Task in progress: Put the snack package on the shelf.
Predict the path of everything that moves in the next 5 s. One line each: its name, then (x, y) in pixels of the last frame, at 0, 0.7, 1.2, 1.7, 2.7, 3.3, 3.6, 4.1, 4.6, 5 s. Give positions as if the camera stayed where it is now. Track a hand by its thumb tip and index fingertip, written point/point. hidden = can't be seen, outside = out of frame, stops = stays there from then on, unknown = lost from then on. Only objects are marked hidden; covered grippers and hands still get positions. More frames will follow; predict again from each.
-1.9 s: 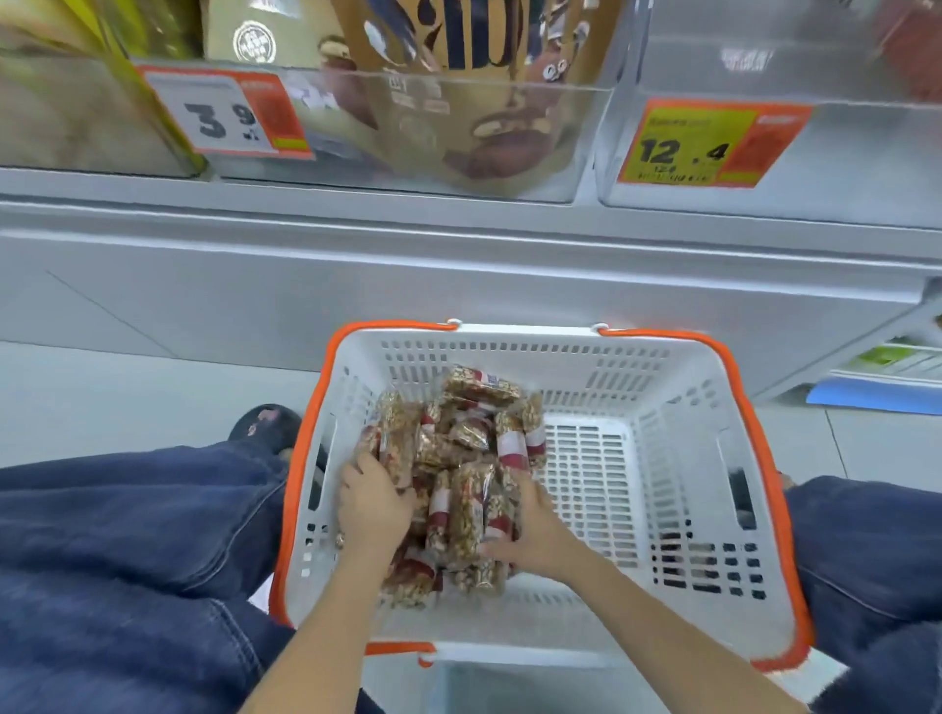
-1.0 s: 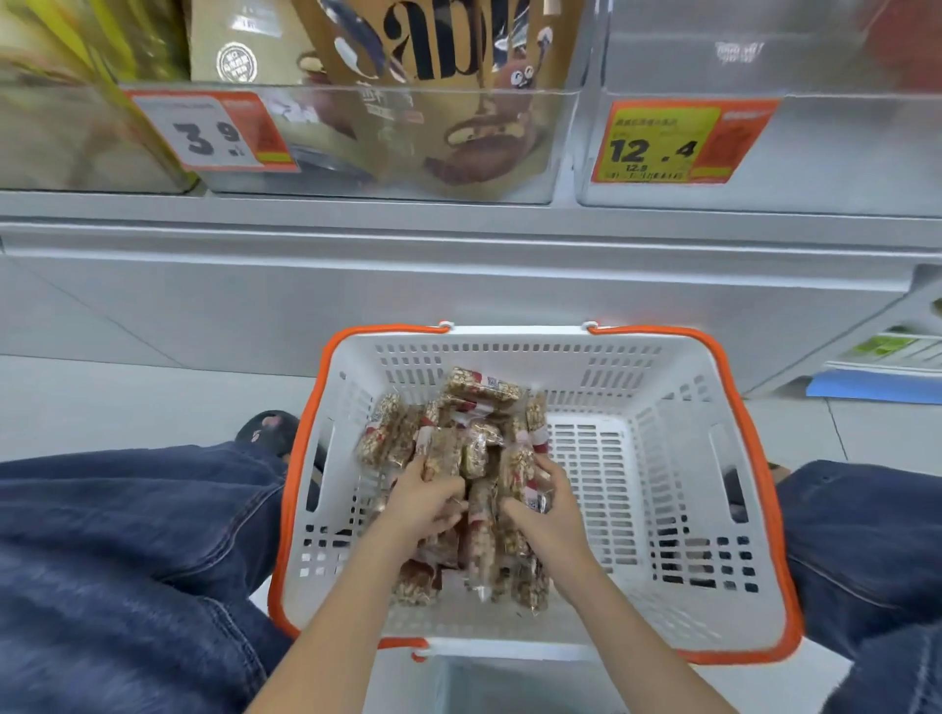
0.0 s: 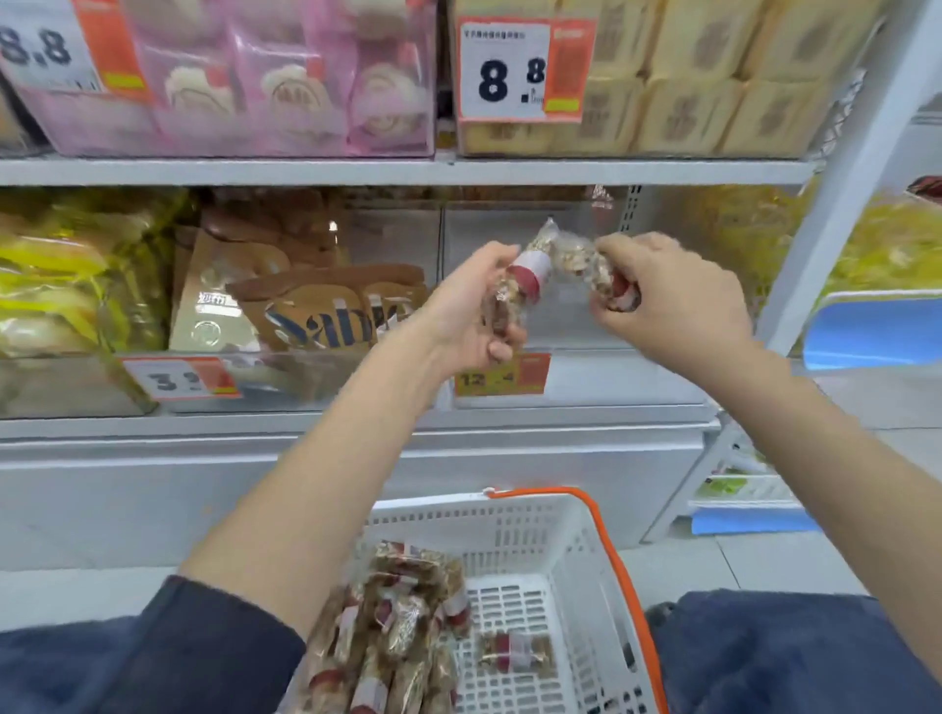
nut bar with red label: (518, 283) (513, 296) (499, 290) (499, 290) (499, 290) (499, 290) (499, 290) (499, 290) hidden hidden
nut bar with red label: (606, 277) (569, 338) (567, 320) (500, 304) (500, 304) (500, 304) (500, 304) (500, 304) hidden hidden
nut bar with red label: hidden (515, 353) (517, 343) (511, 326) hidden hidden (484, 331) (484, 331) hidden hidden
bunch of wrapped nut bars: hidden hidden hidden hidden (413, 640) (420, 692) (484, 576) (560, 305) (585, 303) (579, 313)
nut bar with red label: hidden hidden hidden hidden (333, 702) outside outside (433, 484) (515, 317) hidden
left hand: (531, 269)/(533, 286) (481, 291)/(467, 273) (507, 352)/(506, 328) (487, 333)/(495, 309) outside/(299, 684) (392, 678)/(376, 696) (364, 679)/(366, 680) (447, 426)/(452, 399) (533, 264)/(541, 247) (551, 308)/(546, 271)
right hand: (595, 296)/(591, 252) (582, 371)/(557, 320) (582, 342)/(573, 308) (636, 277)/(623, 250) (378, 682)/(444, 632) (402, 703)/(395, 657) (479, 572)/(475, 536) (577, 278)/(580, 276) (602, 286)/(606, 295) (703, 337)/(694, 311)

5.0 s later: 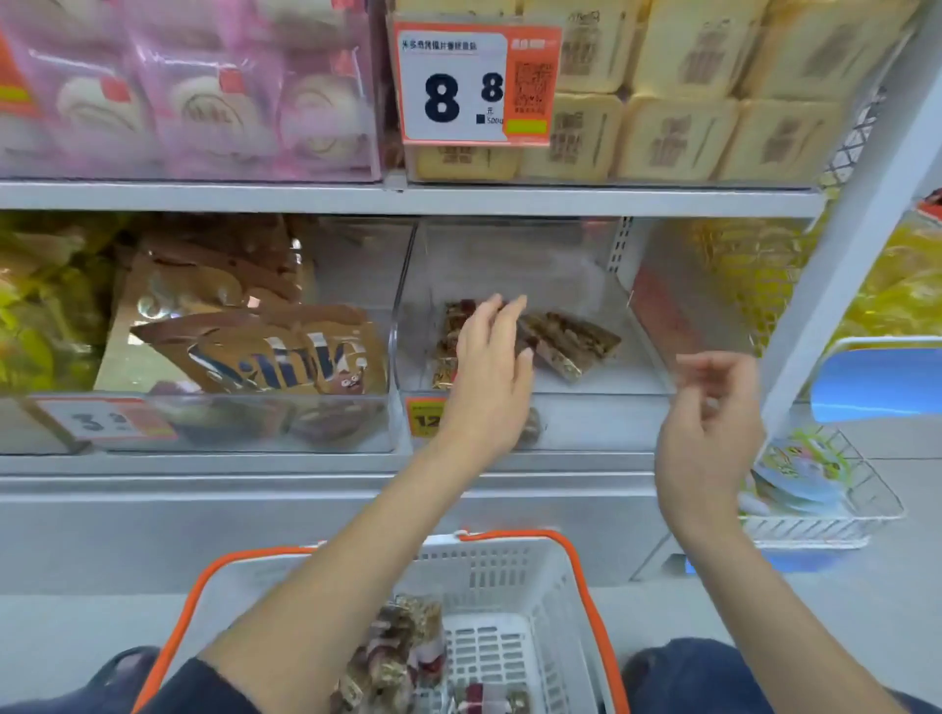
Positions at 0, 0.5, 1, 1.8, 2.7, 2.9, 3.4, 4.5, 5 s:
bunch of wrapped nut bars: hidden outside (331, 708) (386, 651) (514, 348) (498, 343) stops
bunch of wrapped nut bars: hidden hidden hidden hidden hidden hidden outside outside (401, 607)
left hand: (522, 343)/(520, 299) outside (314, 651)/(295, 689) (356, 648)/(384, 596) (433, 328)/(441, 283) (393, 497)/(425, 453) outside outside (379, 684)/(388, 581)
right hand: (695, 386)/(685, 356) outside/(434, 675) (332, 685)/(418, 641) outside/(366, 592) (603, 323)/(601, 286) (614, 439)/(592, 398) outside/(415, 655) outside (447, 662)/(383, 597)

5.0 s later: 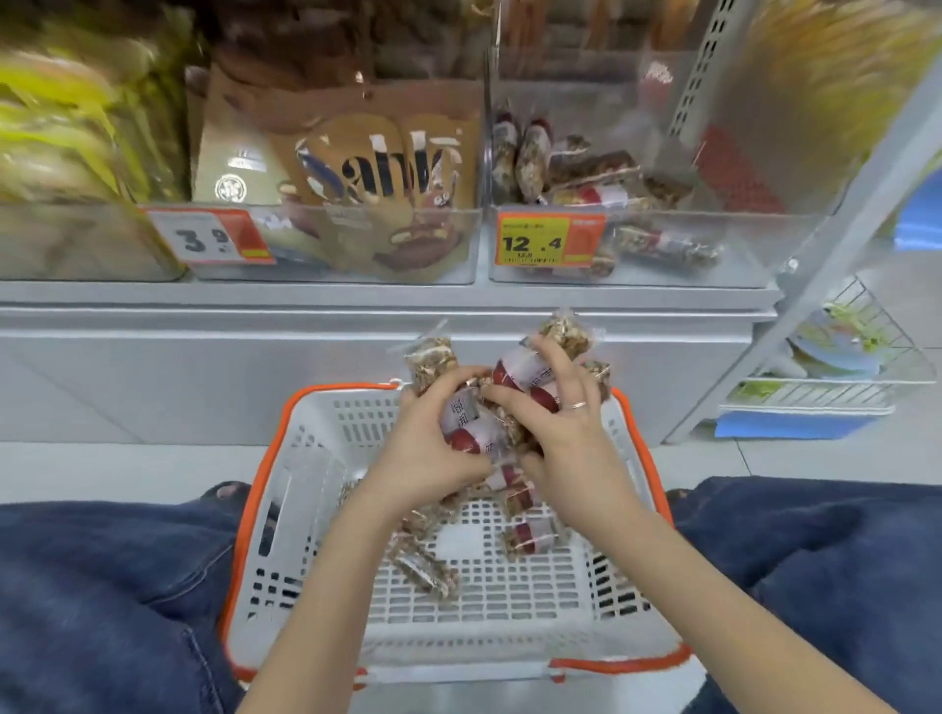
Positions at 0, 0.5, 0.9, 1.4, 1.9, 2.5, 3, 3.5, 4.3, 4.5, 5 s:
bunch of wrapped nut bars: (503, 395) (646, 108) (616, 172) (595, 160) stops
bunch of wrapped nut bars: hidden hidden hidden (459, 515) (459, 515) (451, 537) (451, 537) (433, 541) (428, 532) (435, 529) (440, 445)
left hand: (483, 458)/(493, 370) (615, 174)/(645, 77) (636, 180)/(611, 98) (487, 313)/(493, 306) (384, 531)/(371, 467) (408, 552)/(396, 503) (439, 522)/(427, 530) (430, 528)/(356, 503) (438, 517)/(430, 526) (445, 517)/(428, 526) (451, 431)/(424, 419)
right hand: (537, 448)/(484, 391) (653, 170)/(639, 104) (642, 158)/(674, 123) (595, 267)/(591, 250) (541, 528)/(510, 446) (523, 576)/(496, 484) (469, 595)/(487, 503) (438, 589)/(458, 500) (418, 579)/(449, 490) (419, 571)/(455, 487) (423, 505)/(465, 397)

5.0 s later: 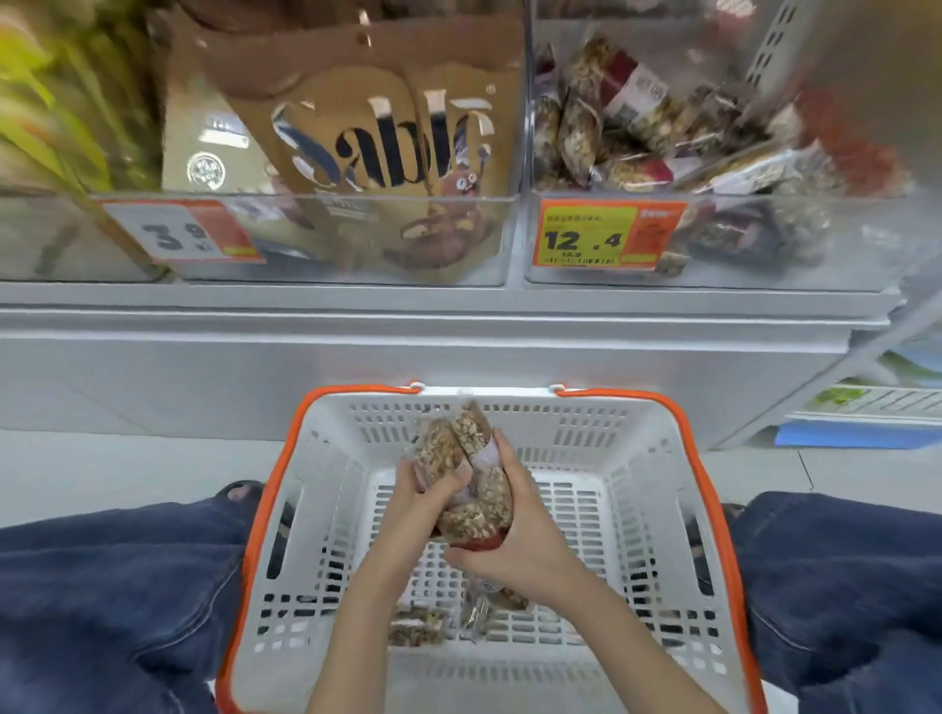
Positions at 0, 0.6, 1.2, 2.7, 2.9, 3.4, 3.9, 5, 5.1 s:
bunch of wrapped nut bars: (464, 478) (835, 72) (838, 119) (838, 119) (838, 119) (838, 119) (838, 119) (838, 119) hidden
bunch of wrapped nut bars: (451, 465) (451, 465) (451, 465) (462, 508) (457, 518) (471, 538) (467, 516) (712, 153) (743, 119)
left hand: (478, 467)/(446, 443) (913, 53)/(801, 41) (611, 395)/(622, 358) (410, 518)/(436, 473) (413, 525)/(433, 460) (462, 529)/(431, 498) (463, 474)/(436, 493) (809, 95)/(687, 130) outside/(737, 99)
right hand: (444, 554)/(494, 423) (735, 189)/outside (732, 284)/(809, 198) (483, 545)/(479, 462) (477, 550)/(477, 485) (483, 528)/(520, 557) (456, 503)/(493, 492) (781, 122)/(795, 83) (830, 13)/(789, 69)

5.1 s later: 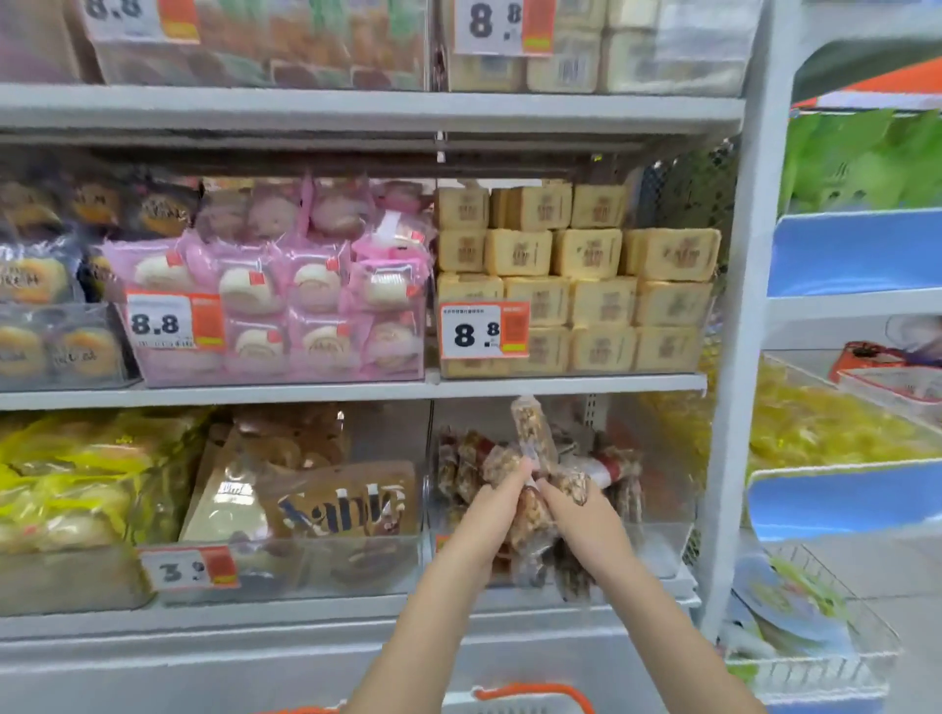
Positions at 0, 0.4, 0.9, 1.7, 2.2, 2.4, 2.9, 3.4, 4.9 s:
bunch of wrapped nut bars: (536, 486) (554, 470) (546, 470) (546, 470) (546, 470) (546, 470) hidden hidden hidden
nut bar with red label: hidden hidden outside outside (540, 530) (605, 464) (610, 483) (610, 483) hidden
left hand: (540, 453)/(526, 480) (532, 430)/(495, 424) (498, 627)/(501, 575) outside (501, 543)/(505, 491) (523, 471)/(495, 445) (464, 477)/(442, 477) (493, 460)/(465, 463) (595, 507)/(577, 435)
right hand: (530, 467)/(543, 469) (578, 432)/(615, 411) (543, 635)/(544, 617) outside (563, 539)/(594, 491) (606, 470)/(624, 466) (464, 472)/(441, 436) (519, 468)/(508, 447) (686, 435)/(677, 431)

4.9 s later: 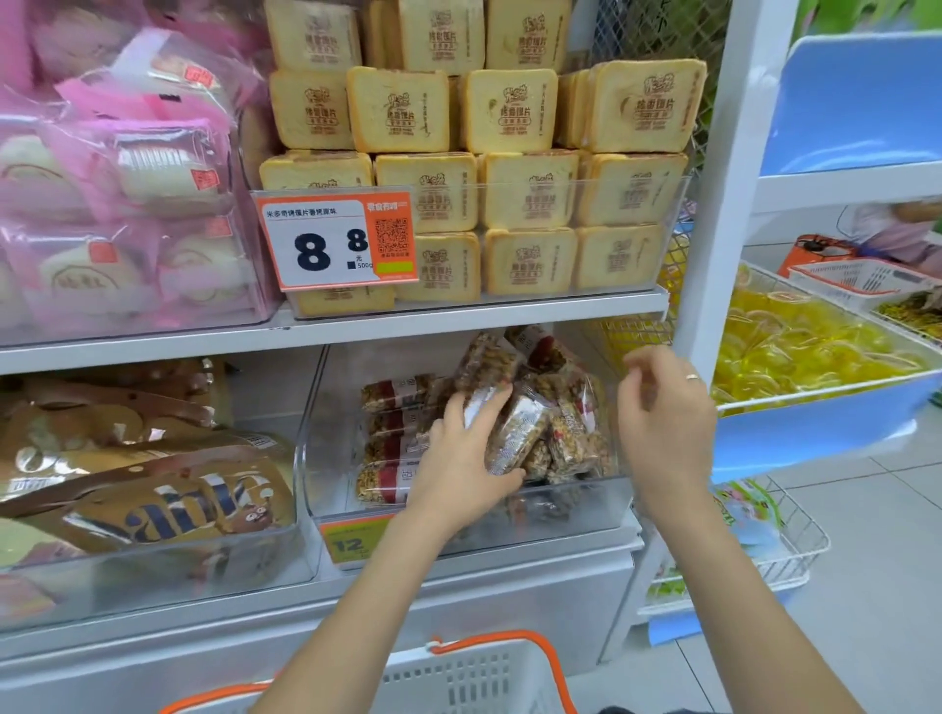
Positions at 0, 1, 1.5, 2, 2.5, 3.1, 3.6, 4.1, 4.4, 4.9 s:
left hand: (526, 462)/(505, 375) (415, 448)/(428, 405) (387, 472)/(399, 451) (368, 500)/(395, 503) (386, 490)/(389, 481) (387, 498)/(397, 499) (372, 431)/(392, 399) (391, 423)/(387, 403) (432, 496)/(416, 437) (415, 443)/(399, 403)
right hand: (641, 372)/(629, 366) (483, 420)/(460, 407) (411, 482)/(415, 429) (447, 469)/(439, 402) (457, 462)/(449, 397) (457, 464)/(453, 401) (457, 466)/(453, 402) (459, 465)/(453, 402) (458, 467)/(454, 405) (465, 472)/(464, 412)

